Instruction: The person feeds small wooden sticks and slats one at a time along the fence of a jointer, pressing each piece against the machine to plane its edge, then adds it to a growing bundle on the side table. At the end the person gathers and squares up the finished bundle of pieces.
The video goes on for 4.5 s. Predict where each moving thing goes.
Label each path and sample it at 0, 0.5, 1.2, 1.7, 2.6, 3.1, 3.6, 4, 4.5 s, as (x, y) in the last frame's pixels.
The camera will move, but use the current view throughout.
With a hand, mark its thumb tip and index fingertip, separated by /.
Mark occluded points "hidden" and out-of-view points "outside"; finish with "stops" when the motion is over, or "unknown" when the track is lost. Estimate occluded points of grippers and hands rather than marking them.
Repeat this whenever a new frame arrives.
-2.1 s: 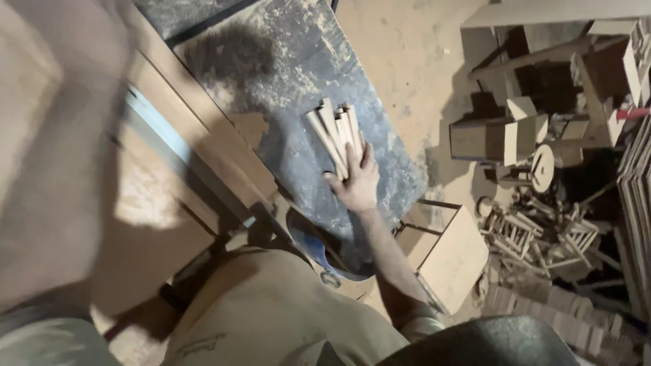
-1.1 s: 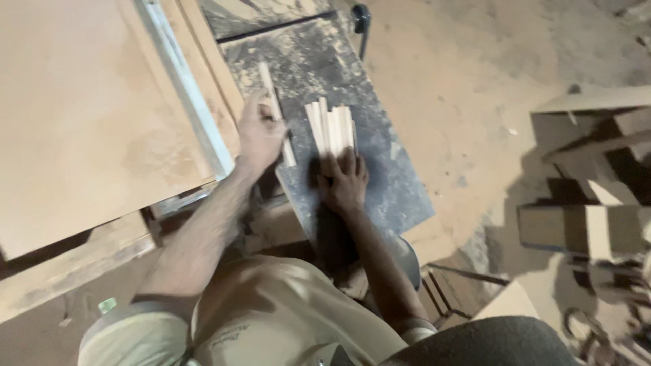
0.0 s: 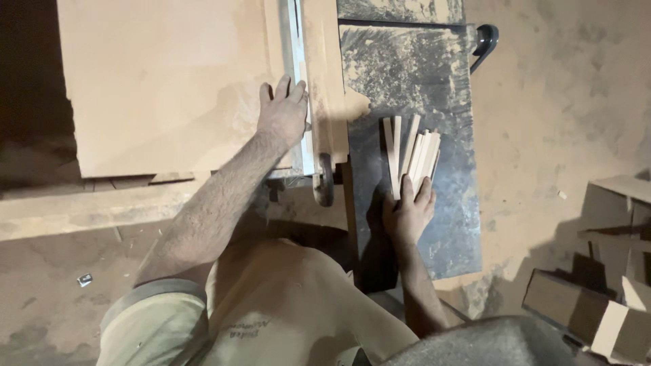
thin wooden stick: (306, 110) (303, 66) (285, 127) (275, 198) (154, 230) (102, 244) stops
thin wooden stick: (391, 155) (391, 155) (391, 155) (391, 155) (391, 155) (374, 143) (324, 154) (300, 143) (304, 120)
left hand: (307, 129)/(301, 94) (297, 83)/(298, 52) (283, 150)/(282, 129) (260, 222)/(274, 209) (145, 254)/(139, 246) (389, 164)/(382, 147) (321, 171)/(317, 143) (301, 131)/(298, 119) (303, 139)/(302, 118)
right hand: (390, 196)/(407, 177) (392, 201)/(407, 181) (387, 192)/(405, 174) (391, 189)/(402, 173) (400, 185)/(412, 173) (380, 192)/(395, 175) (375, 184)/(392, 174) (385, 180)/(396, 170) (388, 181)/(397, 172)

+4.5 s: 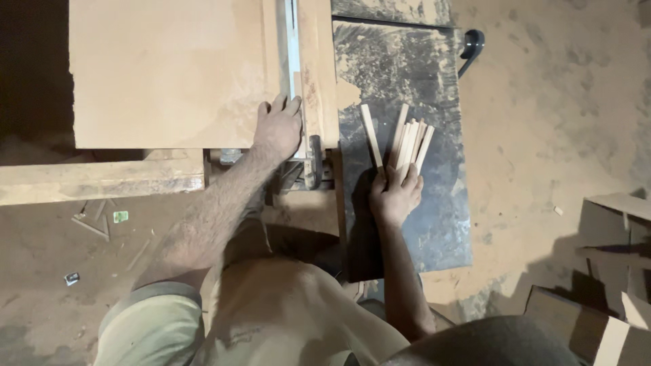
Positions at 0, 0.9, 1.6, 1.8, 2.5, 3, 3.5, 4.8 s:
bundle of wooden sticks: (410, 150) (408, 153) (406, 155) (407, 156) (406, 147) (412, 146) (410, 154) (403, 165)
thin wooden stick: (299, 110) (295, 41) hidden hidden hidden hidden hidden hidden
thin wooden stick: (372, 137) (372, 137) (372, 137) (375, 144) (283, 115) (304, 127) (301, 98) hidden
left hand: (298, 130)/(298, 109) (293, 53)/(293, 25) (361, 68)/(366, 67) (375, 144)/(372, 149) (276, 113)/(278, 108) (298, 113)/(297, 108) (298, 115)/(294, 86) unknown
right hand: (381, 175)/(390, 167) (383, 181)/(392, 173) (367, 193)/(388, 176) (369, 198)/(387, 175) (375, 179)/(385, 164) (380, 179)/(392, 165) (382, 189)/(391, 174) (374, 203)/(387, 184)

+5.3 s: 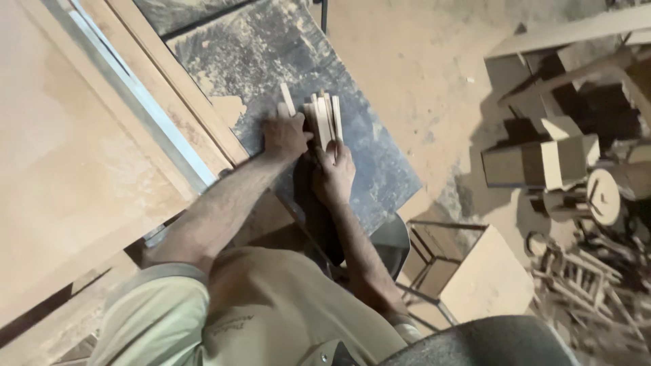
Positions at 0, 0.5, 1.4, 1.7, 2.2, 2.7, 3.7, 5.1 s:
bundle of wooden sticks: (324, 123) (318, 123) (315, 122) (316, 123) (317, 126) (316, 128) (313, 137) (308, 126)
thin wooden stick: (294, 115) (249, 142) (193, 143) (195, 141) (198, 143) (152, 85) hidden hidden
left hand: (309, 132)/(302, 120) (246, 153)/(253, 132) (198, 152)/(192, 140) (204, 161)/(189, 142) (217, 172)/(193, 146) (179, 121)/(147, 86) (193, 42)/(179, 16) (206, 147)/(192, 141)
right hand: (318, 160)/(317, 145) (313, 161)/(323, 136) (313, 155)/(322, 134) (316, 158)/(323, 136) (320, 163)/(325, 143) (321, 163)/(325, 143) (326, 169)/(330, 152) (310, 158)/(318, 134)

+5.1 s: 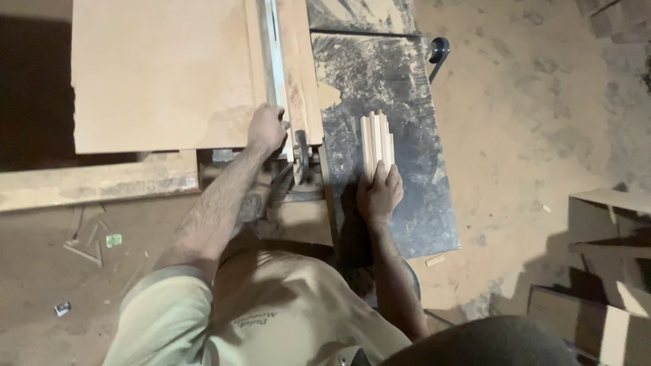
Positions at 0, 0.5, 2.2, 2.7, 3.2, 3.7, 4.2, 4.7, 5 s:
bundle of wooden sticks: (377, 146) (377, 147) (375, 164) (377, 152) (373, 150) (373, 146) (374, 147) (376, 151) (378, 156)
thin wooden stick: (287, 130) (286, 111) hidden hidden hidden hidden hidden hidden hidden
thin wooden stick: hidden hidden hidden (357, 155) (345, 155) (274, 110) (283, 122) (284, 91) (280, 63)
right hand: (365, 173)/(383, 157) (366, 180)/(383, 163) (369, 199)/(383, 183) (373, 184)/(386, 170) (368, 177)/(382, 166) (359, 178)/(382, 160) (363, 182)/(385, 163) (367, 188)/(385, 170) (368, 191)/(384, 171)

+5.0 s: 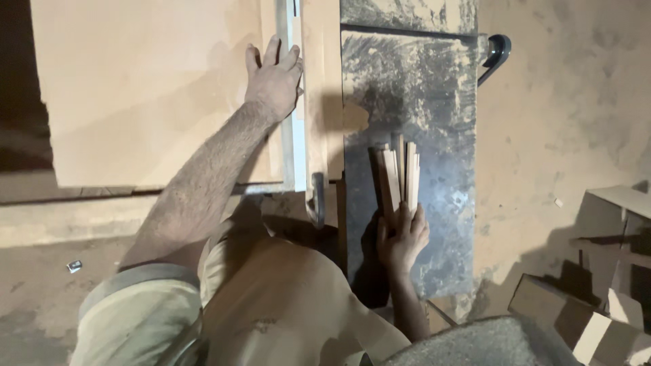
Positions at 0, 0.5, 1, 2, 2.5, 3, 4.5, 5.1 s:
thin wooden stick: (299, 59) outside hidden hidden hidden hidden hidden hidden
thin wooden stick: hidden hidden (370, 199) (270, 137) (301, 138) (300, 106) hidden hidden
left hand: (297, 92)/(297, 61) (281, 16)/outside (369, 103)/(375, 104) (267, 116)/(267, 102) (296, 129)/(298, 118) (299, 132)/(298, 97) unknown
right hand: (383, 220)/(405, 203) (385, 228)/(406, 211) (396, 228)/(410, 215) (391, 205)/(412, 193) (394, 205)/(413, 195) (391, 209)/(411, 197) (394, 225)/(409, 212) (399, 216)/(411, 209)

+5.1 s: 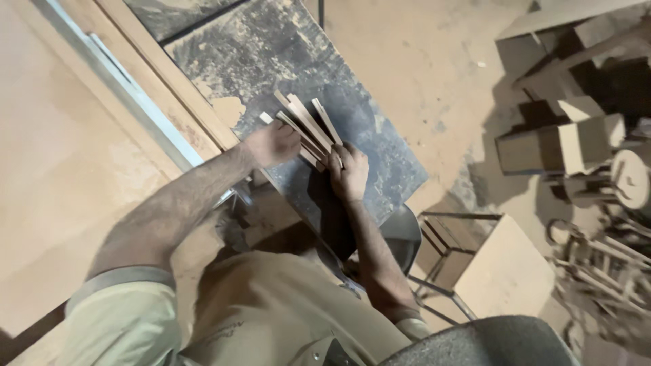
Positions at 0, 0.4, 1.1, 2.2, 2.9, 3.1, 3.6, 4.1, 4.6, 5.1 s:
bundle of wooden sticks: (311, 128) (308, 123) (309, 119) (311, 127) (320, 128) (322, 131) (315, 129) (314, 119) (308, 113) (309, 114)
thin wooden stick: (291, 140) (284, 140) (193, 159) hidden (162, 90) (151, 73) hidden hidden hidden hidden
thin wooden stick: hidden hidden hidden hidden hidden hidden hidden (302, 148) (166, 148) (215, 159)
left hand: (283, 145)/(294, 133) (285, 145)/(283, 144) (197, 155)/(186, 160) unknown
right hand: (331, 155)/(335, 144) (322, 156)/(328, 139) (323, 151)/(329, 134) (327, 158)/(334, 141) (334, 163)/(341, 140) (335, 165)/(343, 142) (334, 156)/(338, 143) (328, 153)/(333, 139) (322, 149)/(328, 135) (324, 148)/(328, 132)

